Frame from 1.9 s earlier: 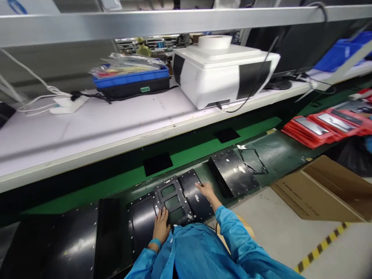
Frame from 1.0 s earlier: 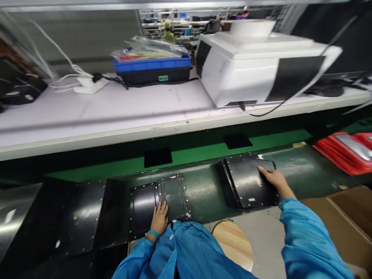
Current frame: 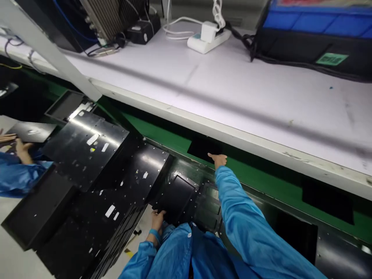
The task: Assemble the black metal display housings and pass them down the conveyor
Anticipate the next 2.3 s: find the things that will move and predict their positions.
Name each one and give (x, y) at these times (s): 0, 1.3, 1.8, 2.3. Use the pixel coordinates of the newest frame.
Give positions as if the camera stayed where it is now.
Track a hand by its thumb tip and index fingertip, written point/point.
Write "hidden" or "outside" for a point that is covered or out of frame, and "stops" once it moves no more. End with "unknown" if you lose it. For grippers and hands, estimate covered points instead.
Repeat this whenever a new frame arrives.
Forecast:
glossy black display panel: (205, 150) (223, 246) (221, 254) (234, 251)
left hand: (164, 211)/(160, 210) (195, 225)/(193, 219) unknown
right hand: (207, 154)/(221, 157) (238, 242)/(231, 243) (242, 236)/(238, 231) unknown

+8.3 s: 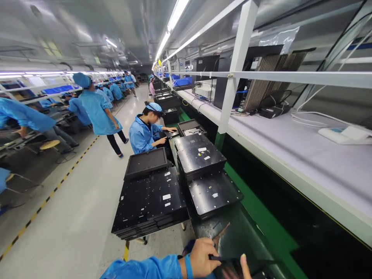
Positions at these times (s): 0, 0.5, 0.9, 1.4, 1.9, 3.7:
black metal housing cover with stickers: (231, 263) (256, 270) (245, 265) outside outside hidden
left hand: (222, 270)/(218, 262) outside/(236, 259) unknown

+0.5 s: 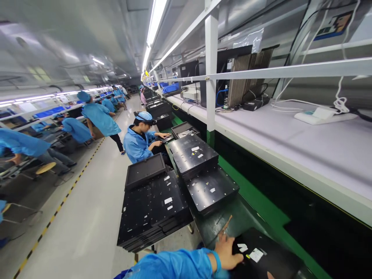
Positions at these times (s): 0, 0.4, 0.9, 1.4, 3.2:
black metal housing cover with stickers: (260, 256) (250, 253) outside outside hidden

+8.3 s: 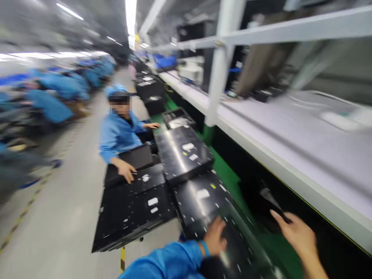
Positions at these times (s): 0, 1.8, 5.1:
black metal housing cover with stickers: (227, 246) (214, 243) (214, 243)
left hand: (225, 237)/(223, 215) outside outside/(284, 278)

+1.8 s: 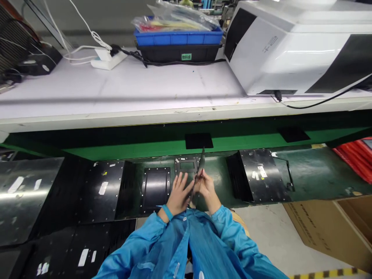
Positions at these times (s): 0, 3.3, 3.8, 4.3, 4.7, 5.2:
black metal housing cover with stickers: (156, 190) (156, 190) (156, 177) (157, 176) (163, 183) (188, 187)
left hand: (190, 200)/(193, 183) (181, 157)/(181, 154) (162, 188)/(153, 182) (148, 197)/(139, 196) (159, 205)/(162, 199) (178, 186)/(176, 186)

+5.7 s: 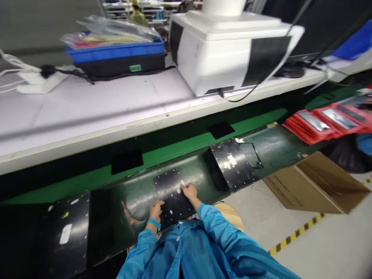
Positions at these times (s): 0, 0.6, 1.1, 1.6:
black metal housing cover with stickers: (173, 195) (232, 169) (229, 154) hidden
black metal display housing: (66, 234) (66, 234) (66, 234) (69, 224)
left hand: (164, 202)/(163, 200) (221, 179)/(222, 170) (125, 208)/(126, 202) (74, 252)/(61, 257)
right hand: (183, 186)/(186, 189) (240, 160)/(246, 163) (187, 159)/(189, 159) (85, 216)/(97, 210)

